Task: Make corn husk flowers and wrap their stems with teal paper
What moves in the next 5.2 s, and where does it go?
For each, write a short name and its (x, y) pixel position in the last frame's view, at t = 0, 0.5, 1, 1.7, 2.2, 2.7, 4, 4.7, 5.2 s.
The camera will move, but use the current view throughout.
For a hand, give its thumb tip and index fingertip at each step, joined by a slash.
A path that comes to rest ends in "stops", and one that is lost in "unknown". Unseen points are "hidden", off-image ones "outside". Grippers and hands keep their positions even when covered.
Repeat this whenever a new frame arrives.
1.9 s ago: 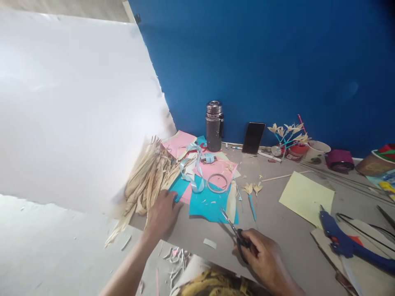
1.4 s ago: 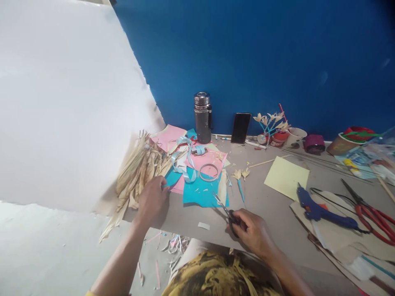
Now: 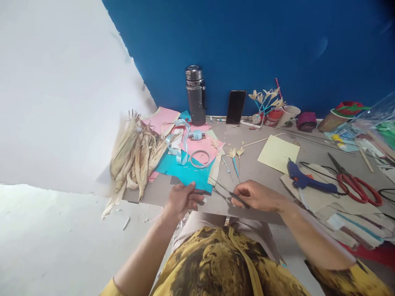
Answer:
black-handled scissors: (231, 195) (234, 192) (227, 187) (221, 188) (212, 188) (208, 184) (194, 183) (189, 187) (184, 181)
narrow teal paper strip: hidden hidden hidden hidden hidden hidden (196, 190) (184, 198) (191, 188)
left hand: (196, 182)/(200, 191) (197, 185)/(200, 191) (200, 185)/(201, 191) (201, 186)/(202, 193) (201, 186)/(202, 195) (192, 183)/(192, 196) (184, 184)/(184, 197) (177, 189)/(175, 199) (185, 181)/(183, 183)
right hand: (230, 201)/(244, 208) (235, 195)/(244, 206) (229, 189)/(236, 199) (223, 190)/(232, 199) (215, 191)/(224, 197) (208, 187)/(218, 195) (195, 187)/(208, 190) (190, 193)/(200, 189) (192, 186)/(194, 183)

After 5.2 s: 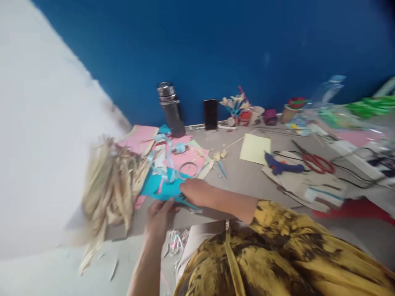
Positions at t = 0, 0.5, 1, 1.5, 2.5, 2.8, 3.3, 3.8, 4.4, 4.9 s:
narrow teal paper strip: (184, 203) (221, 207) (260, 180) (256, 170) (245, 165) (243, 168) (247, 178) (242, 184) (236, 174) (247, 189)
corn husk flower: (223, 154) (223, 154) (223, 154) (223, 152) (225, 148) (221, 158) (219, 158) (221, 160) (216, 160) (223, 163)
left hand: (177, 197)/(175, 200) (214, 199)/(209, 207) (228, 168)/(226, 172) (230, 158)/(230, 160) (232, 153)/(229, 156) (231, 158)/(230, 163) (227, 166)/(224, 167) (229, 172)/(224, 175) (231, 171)/(221, 169) (239, 178)/(231, 178)
right hand: (186, 200)/(187, 197) (205, 198)/(206, 195) (248, 164)/(249, 168) (251, 159)/(250, 165) (230, 157)/(232, 164) (229, 167)/(231, 165) (233, 163)/(233, 177) (227, 179)/(228, 189) (233, 171)/(231, 173) (238, 177)/(236, 180)

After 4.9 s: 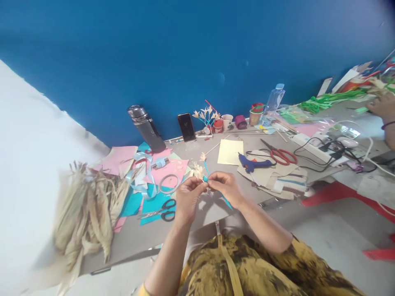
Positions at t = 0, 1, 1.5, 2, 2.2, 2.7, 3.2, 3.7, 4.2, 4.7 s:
narrow teal paper strip: (217, 192) (230, 225) (218, 202) (228, 224) (227, 224) (227, 225) (226, 229) (213, 201) (216, 195) (220, 188)
corn husk flower: (197, 171) (208, 190) (214, 185) (220, 185) (219, 185) (218, 188) (217, 188) (213, 190) (196, 182) (200, 173)
left hand: (208, 183)/(202, 184) (213, 202)/(207, 200) (212, 198)/(214, 200) (218, 201)/(219, 199) (218, 202)/(215, 199) (216, 201)/(212, 201) (216, 203)/(214, 199) (212, 201)/(211, 201) (202, 193)/(197, 193) (205, 183)/(201, 185)
right hand: (207, 182)/(208, 185) (213, 201)/(213, 202) (213, 198)/(214, 199) (220, 195)/(221, 201) (220, 197)/(221, 203) (216, 200)/(219, 205) (218, 200)/(218, 205) (214, 202)/(212, 207) (253, 169)/(247, 167) (259, 168)/(251, 160)

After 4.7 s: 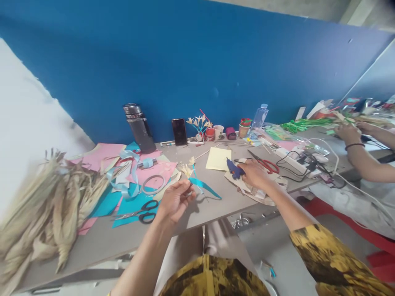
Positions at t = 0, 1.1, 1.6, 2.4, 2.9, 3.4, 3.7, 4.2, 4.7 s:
narrow teal paper strip: (206, 187) (202, 180) (213, 196) (211, 188) (207, 190) (212, 191) (197, 187) (207, 214) (210, 214)
corn husk flower: (188, 172) (195, 169) (196, 169) (193, 170) (188, 171) (192, 173) (193, 174) (199, 174) (202, 176)
blue hot glue gun: (236, 170) (221, 190) (220, 193) (225, 190) (234, 176) (231, 177) stops
left hand: (192, 182)/(187, 184) (199, 178)/(195, 181) (201, 178)/(196, 181) (198, 177)/(193, 181) (194, 180)/(189, 183) (195, 182)/(192, 185) (193, 182)/(192, 186) (191, 187)/(199, 182) (201, 190)/(201, 191)
right hand: (245, 176)/(238, 168) (225, 195)/(225, 194) (224, 195)/(228, 197) (230, 193)/(230, 192) (241, 181)/(236, 176) (211, 182)/(207, 178) (196, 184)/(195, 184) (198, 182)/(197, 185) (203, 183)/(203, 187)

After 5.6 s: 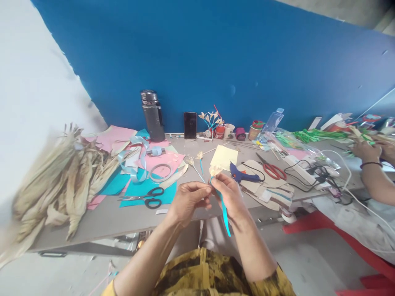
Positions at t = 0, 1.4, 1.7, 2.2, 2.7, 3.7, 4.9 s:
narrow teal paper strip: (224, 211) (229, 224) (222, 225) (209, 205) (212, 194) (211, 193) (202, 184)
corn husk flower: (214, 172) (205, 181) (203, 181) (202, 177) (201, 179) (196, 178) (186, 177)
left hand: (214, 190)/(211, 193) (206, 191)/(205, 187) (207, 191)/(203, 188) (206, 186)/(202, 186) (204, 187)/(200, 186) (202, 188)/(198, 191) (197, 182)/(191, 191)
right hand: (211, 180)/(211, 184) (207, 192)/(205, 197) (208, 190)/(205, 197) (208, 193)/(201, 190) (206, 191)/(203, 192) (202, 194)/(201, 198) (201, 192)/(197, 196)

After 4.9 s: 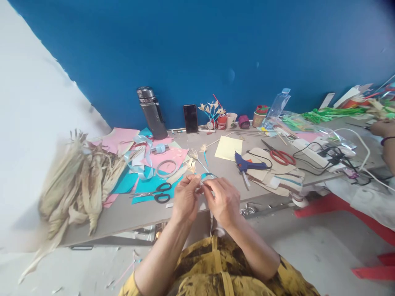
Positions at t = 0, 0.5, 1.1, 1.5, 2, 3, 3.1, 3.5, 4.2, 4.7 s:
narrow teal paper strip: (207, 176) (208, 177) (208, 185) (211, 182) (220, 200) (211, 185) (211, 185) (220, 212) (225, 211) hidden
corn husk flower: (191, 171) (193, 171) (198, 170) (198, 172) (208, 170) (210, 170) (210, 171) (211, 172) (201, 183) (196, 178)
left hand: (202, 175)/(197, 184) (205, 181)/(201, 186) (206, 186)/(200, 187) (208, 184)/(203, 186) (211, 186)/(208, 187) (211, 186)/(209, 193) (212, 188)/(208, 194) (208, 183)/(206, 191) (206, 193)/(207, 194) (203, 185)/(197, 190)
right hand: (206, 185)/(203, 188) (208, 184)/(204, 189) (202, 192)/(204, 201) (215, 183)/(211, 175) (215, 182)/(212, 184) (210, 183)/(209, 184) (209, 183)/(208, 185) (208, 185)/(206, 184) (204, 196)/(204, 201) (203, 191)/(199, 194)

